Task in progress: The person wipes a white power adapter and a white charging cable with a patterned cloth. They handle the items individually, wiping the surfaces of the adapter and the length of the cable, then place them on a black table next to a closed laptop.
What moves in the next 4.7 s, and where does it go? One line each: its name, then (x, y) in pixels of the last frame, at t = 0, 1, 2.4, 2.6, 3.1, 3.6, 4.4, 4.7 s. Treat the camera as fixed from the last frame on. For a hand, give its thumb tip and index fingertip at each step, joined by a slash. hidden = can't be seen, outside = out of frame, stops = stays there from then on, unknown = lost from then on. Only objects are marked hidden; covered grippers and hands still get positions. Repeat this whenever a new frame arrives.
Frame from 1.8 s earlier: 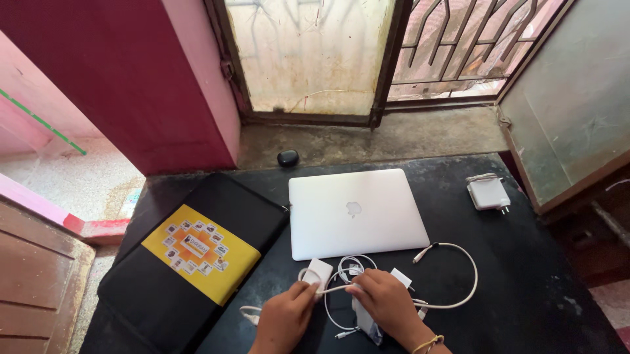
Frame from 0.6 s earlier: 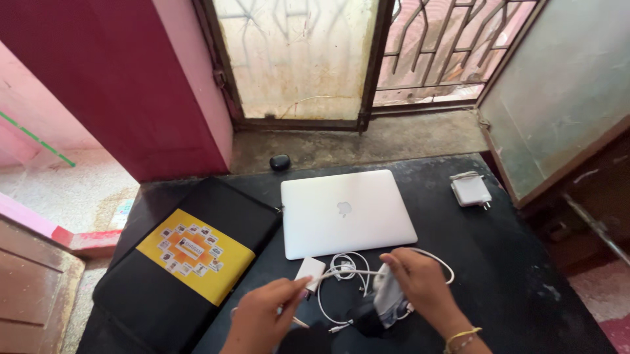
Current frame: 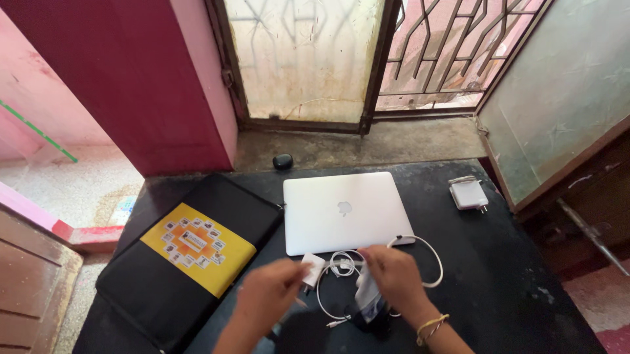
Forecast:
long white charging cable: (340, 262) (318, 233) (300, 217) (300, 215) (304, 218) (328, 295) (329, 300) (327, 301)
white and blue patterned cloth: (367, 293) (399, 281) (346, 301) (348, 298) (350, 300) (350, 299) (352, 302) (343, 302)
left hand: (306, 277)/(309, 268) (247, 248)/(247, 247) (322, 279)/(320, 257) (324, 277)/(322, 255) (324, 279)/(321, 259) (326, 276)/(322, 254) (328, 278)/(323, 265) (329, 281)/(330, 262)
right hand: (364, 251)/(368, 259) (400, 237)/(409, 255) (342, 257)/(356, 275) (344, 254)/(359, 271) (344, 257)/(357, 273) (346, 258)/(359, 273) (349, 261)/(357, 280) (334, 261)/(350, 279)

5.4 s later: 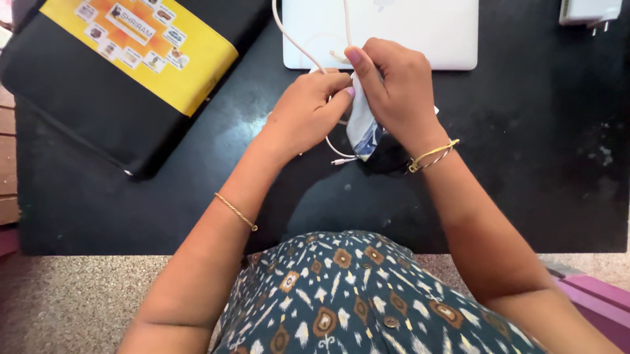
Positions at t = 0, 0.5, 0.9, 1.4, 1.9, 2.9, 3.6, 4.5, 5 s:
long white charging cable: (300, 46) (283, 33) (275, 32) (314, 67) (330, 66) (347, 32) (346, 35) (490, 81) (435, 70)
white and blue patterned cloth: (362, 128) (361, 127) (352, 127) (371, 137) (419, 130) (451, 116) (455, 114) outside hidden
left hand: (350, 92)/(350, 97) (344, 87)/(355, 43) (334, 57)/(345, 67) (289, 40)/(295, 56) (249, 37)/(252, 50) (257, 70)/(232, 29) (261, 89)/(233, 38) (255, 87)/(259, 74) (252, 62)/(257, 26)
right hand: (350, 49)/(370, 70) (348, 51)/(358, 70) (346, 60)/(357, 80) (361, 90)/(375, 97) (431, 75)/(436, 89) (517, 63)/(480, 92) (513, 67)/(484, 86) outside unknown

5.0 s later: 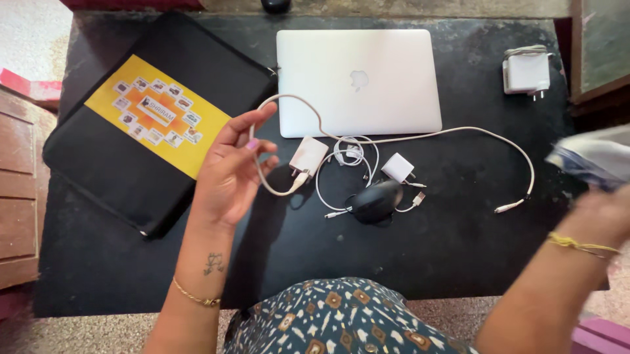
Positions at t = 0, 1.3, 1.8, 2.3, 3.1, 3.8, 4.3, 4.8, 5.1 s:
long white charging cable: (394, 140) (401, 141) (410, 139) (399, 141) (391, 144) (395, 143) (410, 139) (415, 137) (437, 138)
white and blue patterned cloth: hidden (333, 197) (343, 193) (327, 197) (327, 210) (353, 175) (342, 182) (371, 158) (402, 153)
left hand: (254, 142)/(258, 117) (329, 157)/(347, 138) (289, 127)/(307, 116) (261, 135)/(269, 116) (270, 138)/(305, 133) (280, 149)/(314, 141) (340, 184)/(315, 136) (351, 192)/(340, 140) (356, 209)/(355, 162)

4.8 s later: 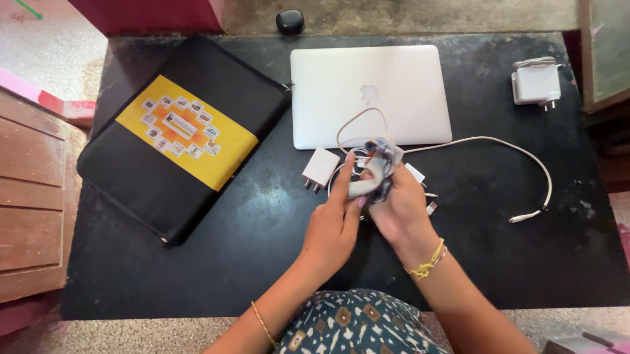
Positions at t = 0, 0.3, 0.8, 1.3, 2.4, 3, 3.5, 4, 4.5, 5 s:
long white charging cable: (418, 148) (441, 149) (414, 156) (407, 150) (419, 119) (379, 171) (301, 147) (257, 122) (294, 179) (290, 193)
white and blue patterned cloth: (377, 169) (400, 165) (450, 129) (466, 124) (379, 170) (467, 142) (493, 120) (497, 183) (442, 210) (436, 209)
left hand: (358, 201)/(347, 152) (363, 217)/(362, 172) (283, 190)/(288, 190) (237, 182)/(241, 182) (363, 185)/(363, 167) (339, 187)/(335, 185) (253, 155)/(250, 158) (252, 159)/(248, 148) (283, 176)/(270, 142) (270, 176)/(249, 137)
right hand: (388, 154)/(375, 153) (414, 141)/(403, 143) (466, 112)/(461, 117) (483, 107)/(477, 113) (400, 151)/(381, 144) (476, 120)/(470, 116) (519, 111)/(514, 103) (529, 168)/(519, 163) (462, 189)/(470, 181) (465, 189)/(475, 182)

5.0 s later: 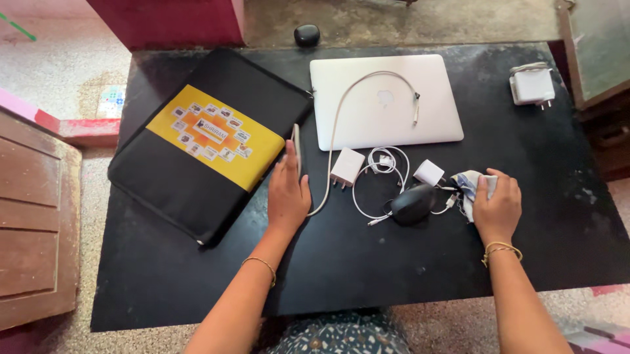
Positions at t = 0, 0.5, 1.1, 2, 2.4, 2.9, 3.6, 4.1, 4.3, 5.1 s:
long white charging cable: (326, 192) (332, 184) (335, 150) (380, 129) (377, 217) (377, 230) (357, 218) (358, 224) (372, 229) (380, 229)
white and blue patterned cloth: (471, 191) (482, 187) (538, 170) stops
left hand: (304, 178)/(288, 141) (325, 178)/(292, 144) (325, 172)/(290, 152) (445, 112)/(449, 63) (467, 133)/(459, 137) (479, 160)/(469, 158) (463, 171)/(444, 166) (474, 187)/(476, 179) (478, 181)/(480, 176) (458, 168)/(462, 170)
right hand: (482, 178)/(489, 171) (496, 174)/(505, 165) (426, 110)/(437, 109) (480, 129)/(453, 130) (544, 98)/(528, 89) (494, 133)/(487, 120) (463, 179)/(460, 180) (489, 179)/(480, 208) (492, 177)/(482, 207) (490, 162)/(483, 187)

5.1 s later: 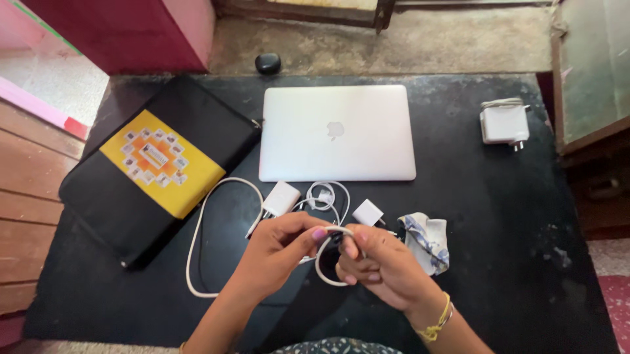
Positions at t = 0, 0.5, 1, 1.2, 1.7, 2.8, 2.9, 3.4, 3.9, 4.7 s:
long white charging cable: (200, 294) (202, 294) (216, 276) (211, 279) (210, 281) (217, 276) (220, 275) (218, 284) (208, 291) (220, 286)
left hand: (322, 232)/(333, 234) (346, 259)/(345, 246) (322, 222)/(329, 219) (311, 217)/(318, 214) (313, 218)/(315, 215) (321, 215)/(319, 213) (317, 214)/(316, 213) (314, 219)/(314, 200) (325, 249)/(331, 238) (344, 244)/(345, 238)
right hand: (363, 230)/(354, 256) (374, 226)/(356, 236) (342, 230)/(332, 240) (338, 226)/(326, 237) (328, 227)/(326, 221) (326, 231)/(325, 219) (321, 234)/(319, 219) (322, 233)/(317, 214) (338, 252)/(324, 238) (350, 259)/(341, 252)

